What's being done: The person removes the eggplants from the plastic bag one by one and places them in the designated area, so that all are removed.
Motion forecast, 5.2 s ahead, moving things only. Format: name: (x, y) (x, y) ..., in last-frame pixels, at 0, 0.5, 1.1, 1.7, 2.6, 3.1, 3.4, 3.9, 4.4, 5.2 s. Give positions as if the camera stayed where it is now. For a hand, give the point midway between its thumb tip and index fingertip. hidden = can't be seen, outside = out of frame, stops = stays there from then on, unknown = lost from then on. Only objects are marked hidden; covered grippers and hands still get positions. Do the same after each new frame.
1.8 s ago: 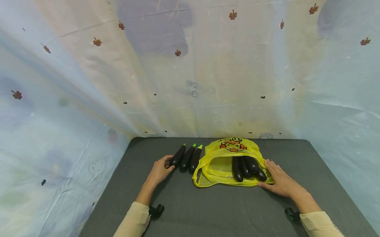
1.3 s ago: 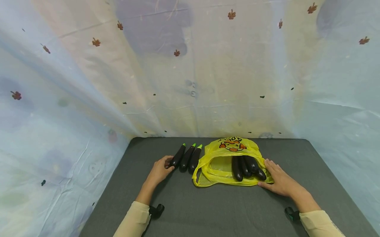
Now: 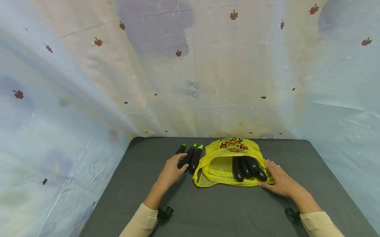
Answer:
dark eggplant with purple tip: (237, 169) (237, 169) (237, 169) (237, 169) (237, 169) (237, 168) (237, 168) (235, 168) (231, 166) (226, 166)
left hand: (185, 161) (203, 167) (220, 172) (232, 174) (238, 173) (238, 173) (237, 173) (235, 172) (229, 171) (219, 172)

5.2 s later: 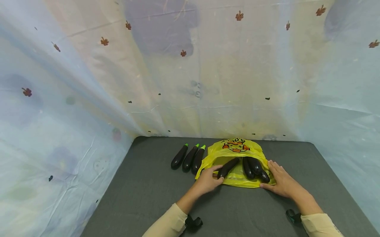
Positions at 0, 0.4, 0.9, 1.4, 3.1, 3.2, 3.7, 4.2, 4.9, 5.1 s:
dark eggplant with purple tip: (228, 167) (226, 168) (224, 169) (220, 168) (192, 153) (189, 153) (179, 151) (173, 151) stops
left hand: (221, 173) (219, 174) (214, 175) (209, 174) (179, 161) (177, 160) (169, 158) (163, 158) stops

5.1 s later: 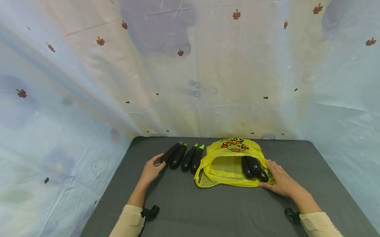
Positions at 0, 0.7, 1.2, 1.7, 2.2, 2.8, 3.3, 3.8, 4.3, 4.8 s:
left hand: (161, 159) (164, 162) (164, 163) (164, 163) (166, 160) (184, 160) (201, 162) (214, 165) (227, 166) (234, 166)

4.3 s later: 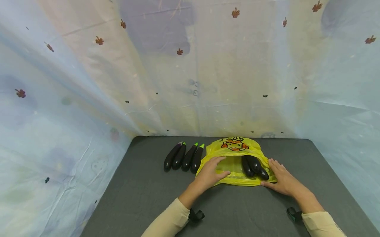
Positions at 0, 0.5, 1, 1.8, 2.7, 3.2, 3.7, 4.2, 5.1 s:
dark eggplant with green stem: (254, 164) (254, 164) (254, 164) (254, 164) (254, 165) (254, 164) (250, 162) (243, 161) (226, 158)
left hand: (226, 165) (234, 165) (245, 166) (253, 166) (257, 167) (256, 167) (253, 165) (244, 163) (225, 159)

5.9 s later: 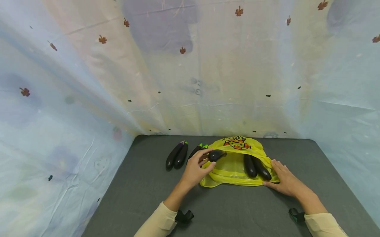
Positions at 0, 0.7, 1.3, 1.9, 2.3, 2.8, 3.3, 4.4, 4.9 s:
dark eggplant with green stem: (217, 155) (201, 149) (183, 144) (167, 143) (165, 145) (164, 146) (165, 149) (166, 155) (166, 155)
left hand: (212, 157) (195, 151) (176, 145) (159, 145) (158, 145) (156, 148) (156, 153) (157, 161) (158, 160)

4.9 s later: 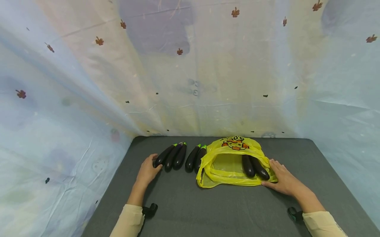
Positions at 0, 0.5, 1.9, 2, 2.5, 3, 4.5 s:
left hand: (157, 161) (167, 157) (221, 173) (225, 173) (241, 176) (246, 172) (245, 167)

